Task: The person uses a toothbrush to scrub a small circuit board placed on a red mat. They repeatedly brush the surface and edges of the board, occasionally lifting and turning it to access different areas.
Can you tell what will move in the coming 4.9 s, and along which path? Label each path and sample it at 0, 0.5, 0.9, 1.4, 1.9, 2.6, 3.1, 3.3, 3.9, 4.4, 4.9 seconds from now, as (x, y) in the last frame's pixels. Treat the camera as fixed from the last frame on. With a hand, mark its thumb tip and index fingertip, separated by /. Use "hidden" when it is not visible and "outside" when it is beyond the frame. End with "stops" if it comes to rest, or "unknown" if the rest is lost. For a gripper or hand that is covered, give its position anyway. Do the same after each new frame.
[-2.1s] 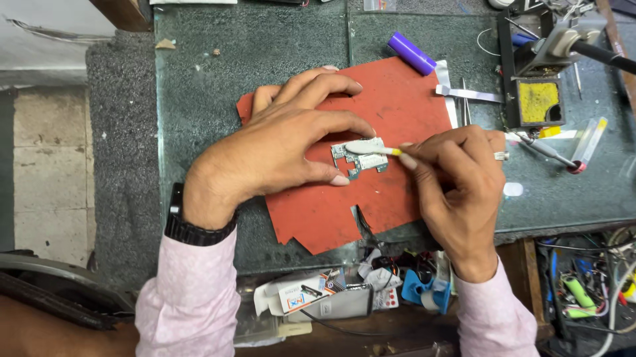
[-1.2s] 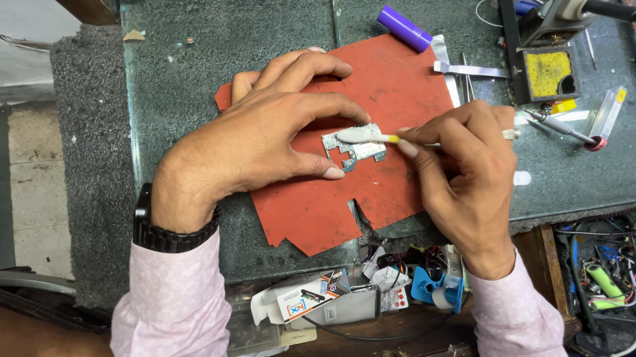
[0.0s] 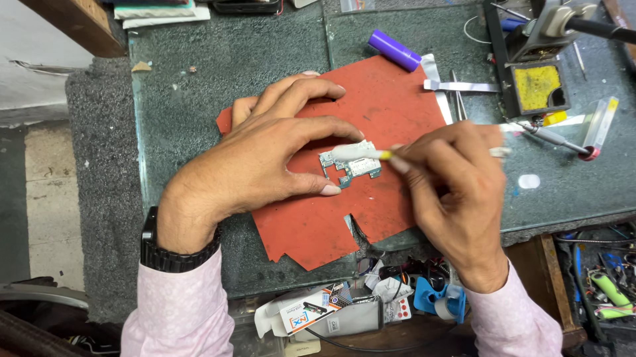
white and yellow toothbrush: (415, 155) (427, 150) (421, 157) (442, 148) (414, 159) (402, 151) (420, 142) (417, 147) (411, 163) (417, 160) (415, 156)
small circuit board: (351, 164) (349, 165) (351, 164) (356, 152) (357, 155) (359, 153) (359, 153) (356, 152) (359, 150) stops
left hand: (335, 201)/(355, 143) (333, 199)/(350, 142) (331, 195)/(350, 137) (337, 184)/(340, 136) (339, 183)/(330, 139) (341, 181)/(327, 138) (343, 184)/(331, 137) (347, 154)/(335, 134) (347, 161)/(336, 136) (349, 159)/(338, 133) (352, 152)/(337, 125)
right hand: (403, 157)/(404, 158) (413, 151)/(411, 148) (411, 161)/(411, 160) (431, 149)/(429, 146) (404, 164)/(404, 159) (398, 159)/(394, 154) (407, 150)/(405, 145) (397, 153)/(395, 139) outside outside (391, 166)/(398, 139)

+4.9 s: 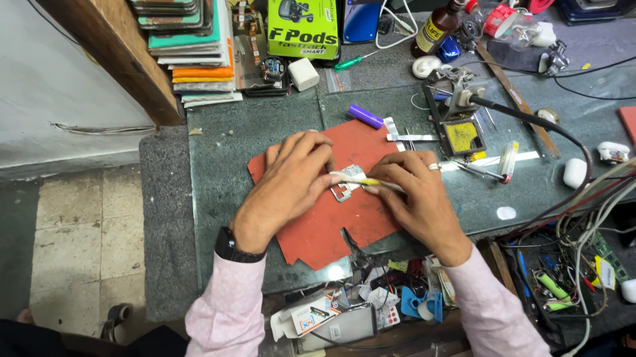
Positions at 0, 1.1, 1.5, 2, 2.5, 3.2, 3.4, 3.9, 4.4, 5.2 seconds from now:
white and yellow toothbrush: (384, 182) (387, 182) (397, 176) (384, 178) (380, 181) (379, 180) (385, 178) (395, 174) (398, 174) (402, 172)
left hand: (340, 182)/(328, 164) (345, 208)/(330, 174) stops
right hand: (368, 190)/(371, 171) (383, 185)/(380, 178) (380, 179)/(379, 172) (379, 181)/(377, 172) (377, 183)/(375, 178) (379, 184)/(378, 179) (375, 182)/(374, 177) (384, 178)/(379, 173) (384, 179)/(382, 174) (392, 176)/(391, 171)

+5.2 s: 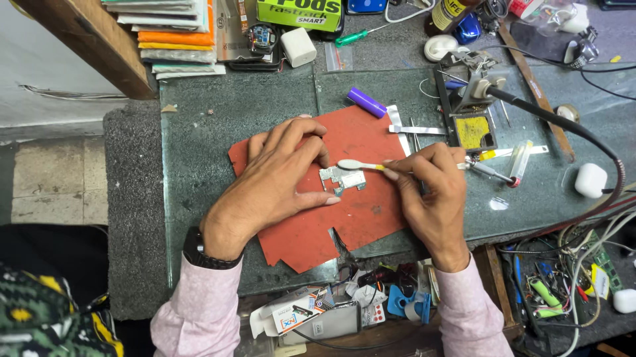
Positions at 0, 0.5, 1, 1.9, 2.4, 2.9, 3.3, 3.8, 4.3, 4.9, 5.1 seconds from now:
white and yellow toothbrush: (401, 168) (409, 168) (397, 171) (386, 176) (410, 171) (391, 173) (414, 168) (403, 173) (393, 174) stops
right hand: (391, 171)/(390, 165) (394, 170)/(393, 164) (393, 175)/(390, 169) (391, 180)/(389, 176) (395, 171)/(392, 168) (405, 181)/(395, 176) (399, 171)/(394, 165) (400, 178)/(395, 172) (397, 180)/(390, 172) (388, 178)/(382, 173) (394, 180)/(385, 174)

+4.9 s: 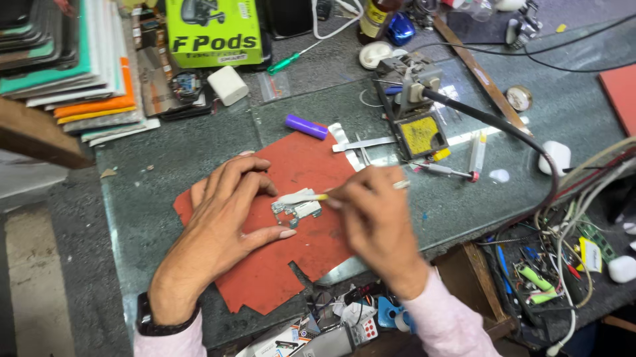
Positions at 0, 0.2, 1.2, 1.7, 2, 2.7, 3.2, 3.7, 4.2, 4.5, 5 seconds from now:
white and yellow toothbrush: (344, 194) (342, 198) (348, 196) (364, 187) (361, 189) (350, 201) (356, 198) (348, 197) (347, 192) (360, 188) (377, 185)
small circuit board: (296, 208) (302, 205) (303, 204) (301, 204) (302, 203) (303, 204) (301, 204) (306, 202) (309, 199) (310, 200) (304, 206)
left hand: (288, 238)/(272, 194) (293, 235)/(277, 188) (296, 234)/(276, 188) (293, 235)/(275, 194) (294, 236)/(277, 196) (295, 237)/(278, 196) (295, 243)/(277, 194) (298, 239)/(282, 191) (292, 230)/(280, 194) (294, 228)/(281, 193) (312, 243)/(282, 221)
right hand: (340, 201)/(332, 199) (346, 202)/(335, 199) (355, 207)/(343, 200) (351, 193)/(344, 190) (354, 199)/(346, 196) (353, 208)/(344, 204) (347, 207)/(339, 204) (352, 205)/(341, 199) (346, 200)/(336, 194) (350, 193)/(341, 190) (371, 183)/(369, 175)

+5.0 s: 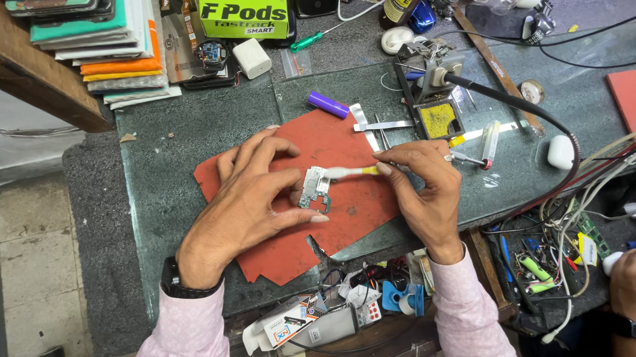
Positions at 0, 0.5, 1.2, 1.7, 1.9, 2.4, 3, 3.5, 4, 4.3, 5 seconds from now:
white and yellow toothbrush: (390, 169) (381, 172) (388, 164) (391, 162) (381, 165) (356, 169) (351, 169) (363, 175) (366, 176) (352, 187) (355, 186)
small circuit board: (315, 188) (316, 190) (317, 180) (307, 183) (308, 185) (304, 183) stops
left hand: (322, 225)/(293, 203) (324, 218)/(308, 156) (320, 221)/(315, 158) (317, 199)/(302, 161) (308, 209)/(291, 171) (304, 206)/(284, 173) (303, 208)/(280, 176) (300, 209)/(286, 171) (296, 214)/(285, 177) stops
right hand: (384, 166)/(382, 159) (370, 178)/(368, 167) (383, 167)/(379, 156) (384, 165)/(379, 152) (376, 170)/(371, 159) (359, 179)/(344, 166) (364, 178)/(342, 165) (346, 179)/(343, 174) (349, 179)/(349, 176) (344, 186)/(344, 182) (346, 186)/(345, 184)

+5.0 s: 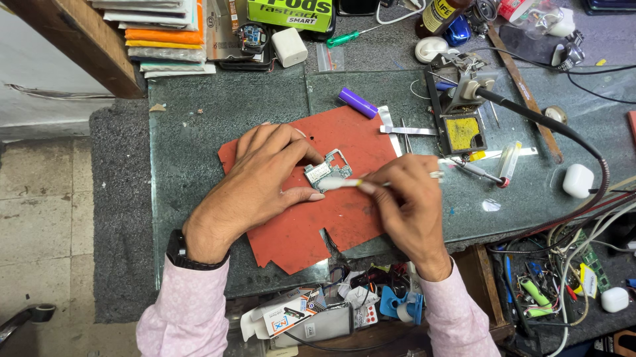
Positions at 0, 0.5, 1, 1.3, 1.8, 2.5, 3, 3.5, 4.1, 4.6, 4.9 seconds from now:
white and yellow toothbrush: (381, 182) (413, 167) (414, 169) (399, 176) (374, 180) (375, 175) (370, 182) (386, 171) (375, 179) (376, 177) (382, 173)
left hand: (319, 204)/(316, 163) (325, 199)/(313, 160) (335, 215)/(325, 177) (326, 206)/(324, 161) (326, 212)/(325, 163) stops
right hand: (372, 182)/(372, 180) (397, 167)/(400, 163) (399, 168)/(403, 162) (386, 173)/(387, 170) (366, 180)/(369, 180) (366, 179)/(369, 178) (361, 182)/(364, 181) (369, 177)/(371, 176) stops

